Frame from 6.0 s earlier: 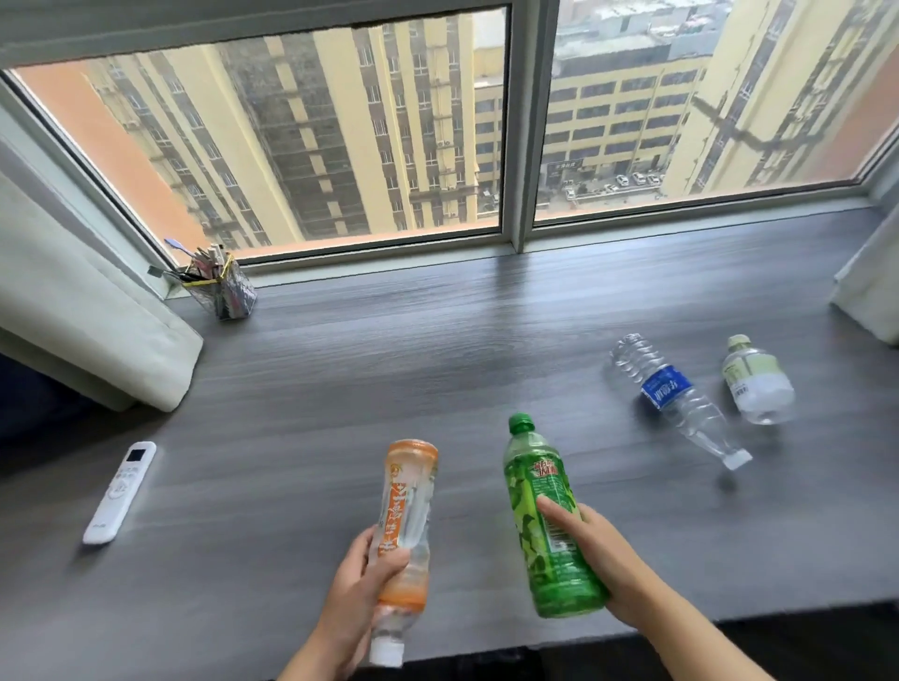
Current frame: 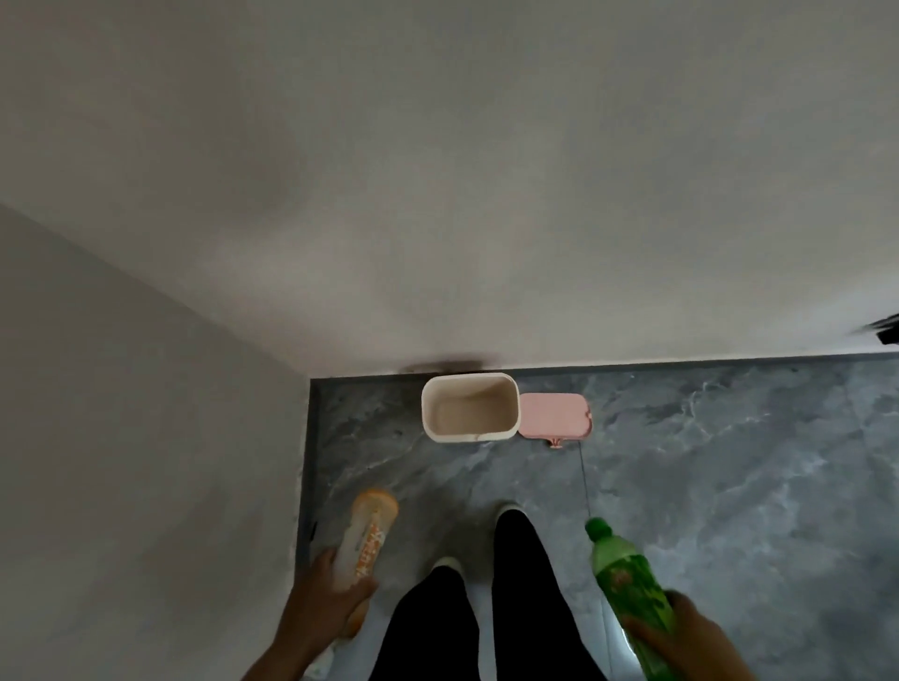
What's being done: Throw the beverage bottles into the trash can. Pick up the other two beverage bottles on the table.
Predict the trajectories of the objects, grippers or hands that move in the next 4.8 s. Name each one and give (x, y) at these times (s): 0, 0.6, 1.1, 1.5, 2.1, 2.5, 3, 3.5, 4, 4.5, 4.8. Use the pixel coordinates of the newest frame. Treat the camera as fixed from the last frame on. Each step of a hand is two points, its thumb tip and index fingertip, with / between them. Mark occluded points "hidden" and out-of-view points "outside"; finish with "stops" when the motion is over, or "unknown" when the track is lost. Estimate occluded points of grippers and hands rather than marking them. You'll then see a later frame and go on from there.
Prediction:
orange-label drink bottle: (354, 569) (458, 415) (461, 411) (463, 408) stops
green tea bottle: (632, 597) (538, 448) (513, 437) (493, 428) (467, 416) (463, 423) (474, 422) stops
left hand: (379, 576)/(347, 550) (458, 424)/(446, 393) unknown
right hand: (620, 620)/(649, 601) (519, 444)/(533, 429) (505, 441)/(517, 413) unknown

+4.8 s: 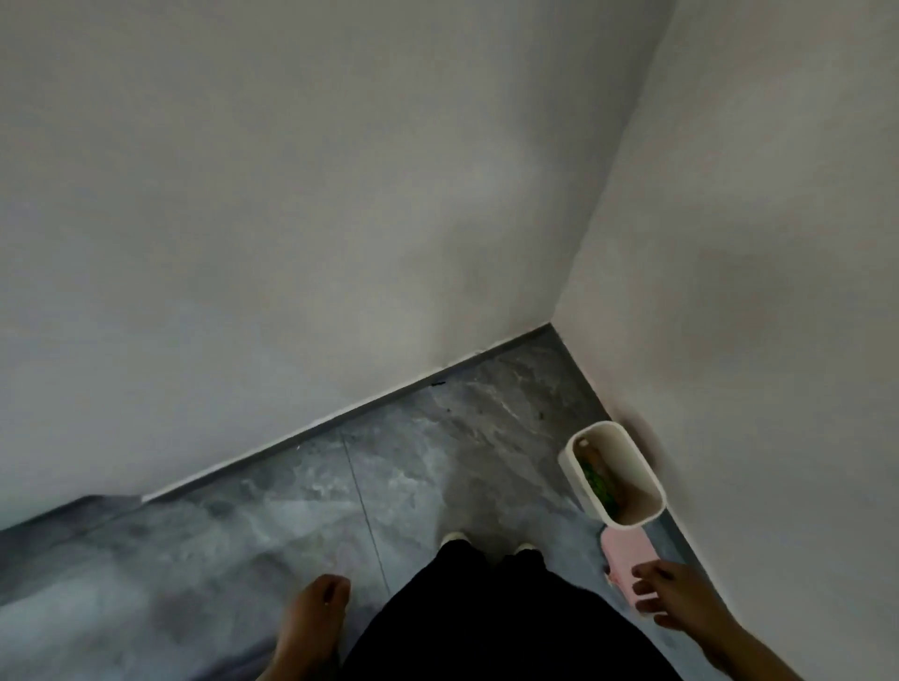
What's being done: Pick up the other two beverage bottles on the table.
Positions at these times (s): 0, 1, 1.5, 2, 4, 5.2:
left hand: (341, 596)/(347, 605) outside unknown
right hand: (642, 575)/(636, 588) (469, 406)/(471, 419) unknown

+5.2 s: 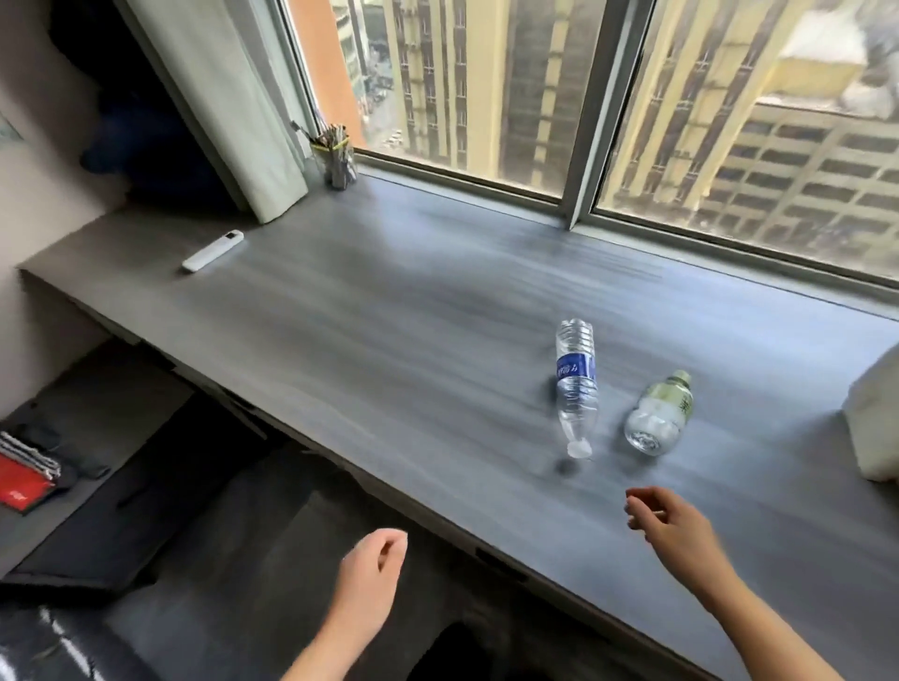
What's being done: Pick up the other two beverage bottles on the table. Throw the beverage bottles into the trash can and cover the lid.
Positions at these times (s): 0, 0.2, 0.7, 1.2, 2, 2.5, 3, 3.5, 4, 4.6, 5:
clear water bottle with blue label: (576, 383) (576, 383) (576, 383) (580, 383) (554, 399) (507, 457) (515, 612) outside outside outside outside
short bottle with pale green label: (660, 414) (660, 414) (660, 414) (659, 420) (668, 446) (641, 572) outside outside outside outside outside
left hand: (401, 545)/(415, 545) (467, 448)/(470, 444) (564, 376)/(594, 376) (586, 387)/(601, 377) (570, 409)/(551, 352) (518, 481)/(533, 440) (509, 653)/(540, 574) outside outside outside outside
right hand: (630, 504)/(622, 500) (664, 451)/(665, 452) (645, 389)/(688, 411) (640, 396)/(692, 412) (648, 421)/(692, 432) (622, 538)/(678, 544) outside outside outside outside outside

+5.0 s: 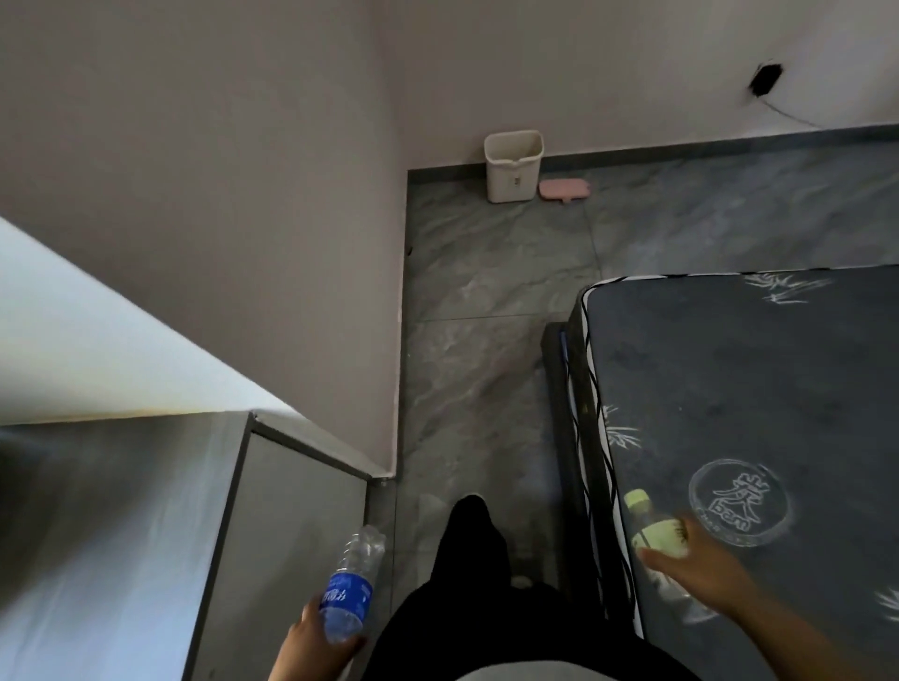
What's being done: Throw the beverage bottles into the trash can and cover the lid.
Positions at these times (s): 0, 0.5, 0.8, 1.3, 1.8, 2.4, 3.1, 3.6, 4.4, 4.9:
clear water bottle with blue label: (344, 607) (380, 413) (401, 348) (399, 291) (422, 184) (438, 140) (461, 91) (500, 104) (512, 159) (511, 154)
short bottle with pale green label: (669, 556) (672, 485) (671, 411) (635, 291) (634, 256) (623, 149) (613, 117) (579, 104) (532, 151) (527, 153)
left hand: (367, 626)/(324, 585) (393, 425)/(369, 404) (419, 357)/(389, 339) (419, 279)/(400, 294) (435, 188)/(420, 184) (456, 131)/(439, 144) (471, 82)/(456, 92) (507, 100)/(494, 101) (508, 161)/(511, 150) (508, 156)/(510, 146)
right hand: (634, 554)/(672, 519) (642, 481)/(681, 465) (645, 403)/(673, 402) (611, 277)/(640, 270) (613, 240)/(636, 242) (602, 124)/(628, 130) (594, 95)/(618, 103) (564, 85)/(579, 91) (524, 145)/(529, 135) (520, 148)/(524, 137)

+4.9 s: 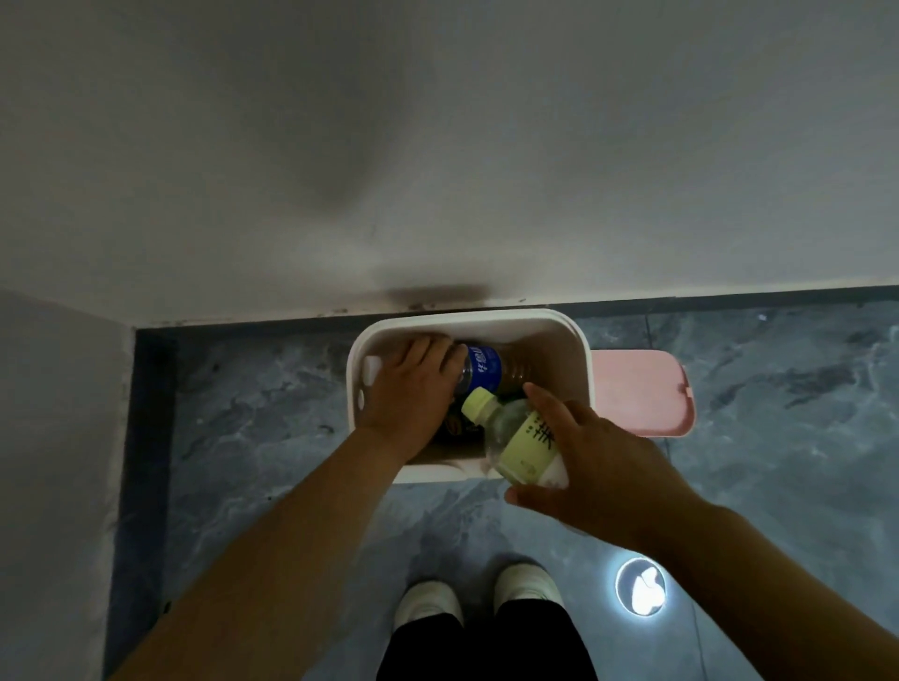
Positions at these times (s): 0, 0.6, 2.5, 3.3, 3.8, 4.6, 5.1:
short bottle with pale green label: (523, 442) (471, 422) (503, 414) (503, 414) (503, 414) hidden hidden
pink trash can lid: (641, 393) (641, 393) (648, 393) (702, 389) (761, 341) (489, 371) (472, 386)
left hand: (448, 385)/(458, 336) (423, 413)/(415, 372) (364, 401)/(355, 357) (366, 394)/(354, 348) (370, 392)/(358, 361) (381, 400)/(378, 382) (385, 410)/(360, 384)
right hand: (496, 500)/(515, 377) (456, 451)/(448, 370) (588, 426)/(591, 427) (757, 415)/(774, 433) outside/(897, 397) (584, 405)/(573, 408) (562, 422)/(579, 384)

